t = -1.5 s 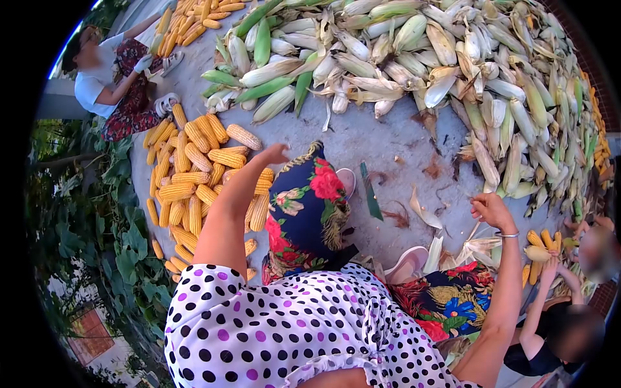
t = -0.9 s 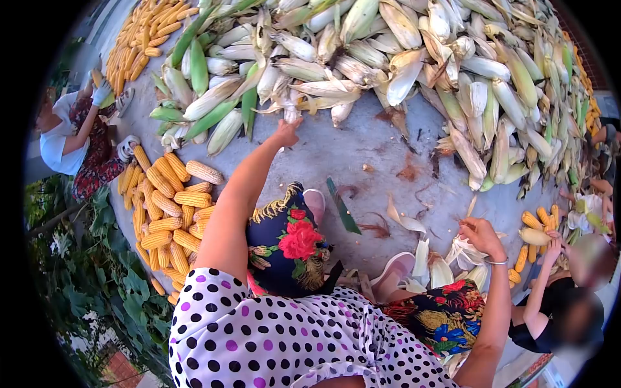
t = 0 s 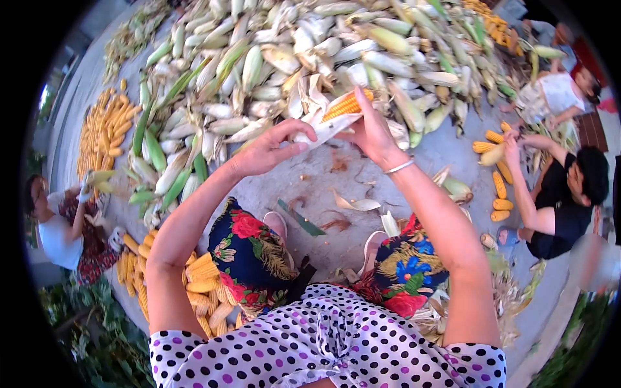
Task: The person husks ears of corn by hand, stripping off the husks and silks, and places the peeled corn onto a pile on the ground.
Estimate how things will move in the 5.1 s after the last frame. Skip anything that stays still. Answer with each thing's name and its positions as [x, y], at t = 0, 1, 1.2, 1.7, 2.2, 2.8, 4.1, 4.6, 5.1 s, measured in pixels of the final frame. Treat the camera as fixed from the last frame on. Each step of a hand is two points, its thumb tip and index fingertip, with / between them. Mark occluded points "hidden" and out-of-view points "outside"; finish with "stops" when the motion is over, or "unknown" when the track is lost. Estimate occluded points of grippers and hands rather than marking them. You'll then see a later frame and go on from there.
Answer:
ear of corn with pale dry husk: [337, 113] [367, 145] [352, 158] [357, 175] [325, 142] [343, 166] [385, 139] [347, 167] [348, 163]
bunch of pale dry corn husk: hidden hidden hidden [379, 119] [345, 86] [303, 93] [405, 77] [350, 83] [398, 91]
left hand: [305, 148]/[311, 140] [360, 123]/[367, 117] [354, 132]/[374, 140] [377, 192]/[385, 170] [313, 122]/[331, 129] [281, 112]/[287, 104] [330, 182]/[323, 179] [369, 187]/[364, 179] [345, 195]/[338, 181]
right hand: [362, 90]/[339, 104] [416, 90]/[412, 114] [390, 94]/[388, 120] [427, 83]/[421, 103] [364, 115]/[361, 135] [327, 163]/[325, 150] [389, 100]/[391, 99] [348, 114]/[343, 120] [381, 93]/[373, 103]

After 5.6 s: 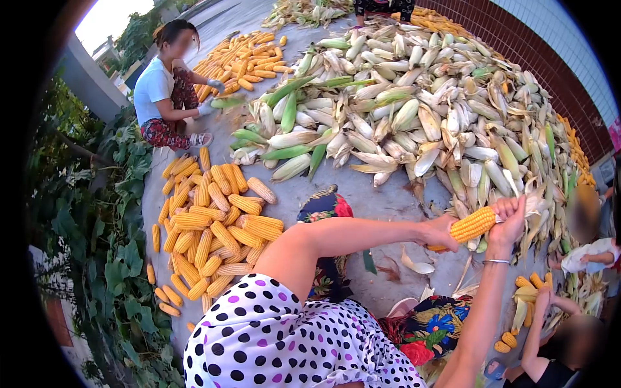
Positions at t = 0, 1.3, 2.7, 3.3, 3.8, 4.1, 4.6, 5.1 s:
ear of corn with pale dry husk: [470, 226] [473, 220] [462, 222] [464, 227] [475, 241] [448, 186] [272, 180] hidden
bunch of pale dry corn husk: [524, 205] [524, 208] [512, 191] [518, 193] [531, 190] [525, 191] [512, 195] [504, 201]
left hand: [455, 252]/[459, 242] [460, 241]/[459, 230] [450, 245]/[449, 222] [466, 246]/[466, 241] [479, 248]/[479, 255] [460, 192]/[454, 194] [283, 182]/[276, 183] [235, 226]/[232, 228]
right hand: [526, 193]/[515, 212] [530, 198]/[518, 204] [512, 189]/[502, 205] [528, 190]/[516, 206] [541, 182]/[530, 202] [530, 189]/[521, 205] [511, 193]/[504, 213] [492, 198]/[487, 211]

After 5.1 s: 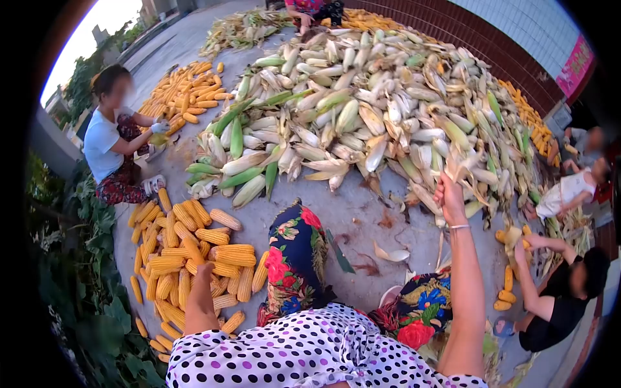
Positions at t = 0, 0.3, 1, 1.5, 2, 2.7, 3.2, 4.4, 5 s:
bunch of pale dry corn husk: [456, 171] [456, 210] [460, 273] [460, 273] [460, 273] hidden hidden hidden hidden
ear of corn with green husk: hidden hidden [407, 341] [399, 348] [476, 297] [449, 172] [411, 178] [369, 149] [397, 165]
left hand: [208, 259]/[205, 262] [228, 239]/[225, 239] [287, 167]/[287, 168] [359, 162]/[358, 164] [449, 225]/[447, 225] [437, 145]/[437, 143] [412, 162]/[412, 158] [343, 108]/[347, 107] [388, 129]/[392, 127]
right hand: [443, 171]/[441, 184] [456, 226]/[460, 221] [426, 322]/[425, 323] [408, 340]/[407, 341] [477, 317]/[487, 302] [451, 183]/[457, 167] [417, 165]/[421, 162] [413, 213]/[417, 212] [396, 194]/[411, 169]

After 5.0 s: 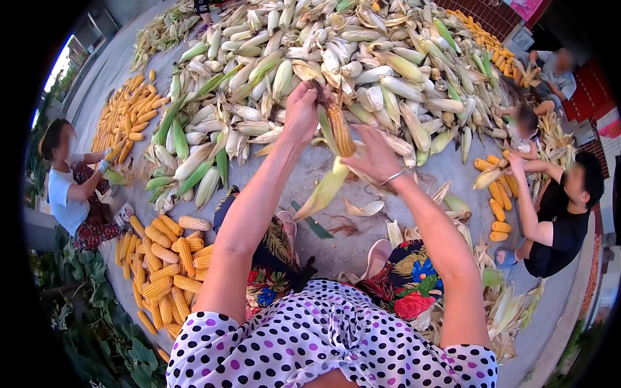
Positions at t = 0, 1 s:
ear of corn with green husk: [337, 128] [369, 121]
left hand: [317, 89]/[322, 85] [345, 95]/[351, 106]
right hand: [347, 157]/[357, 125] [359, 117]/[365, 103]

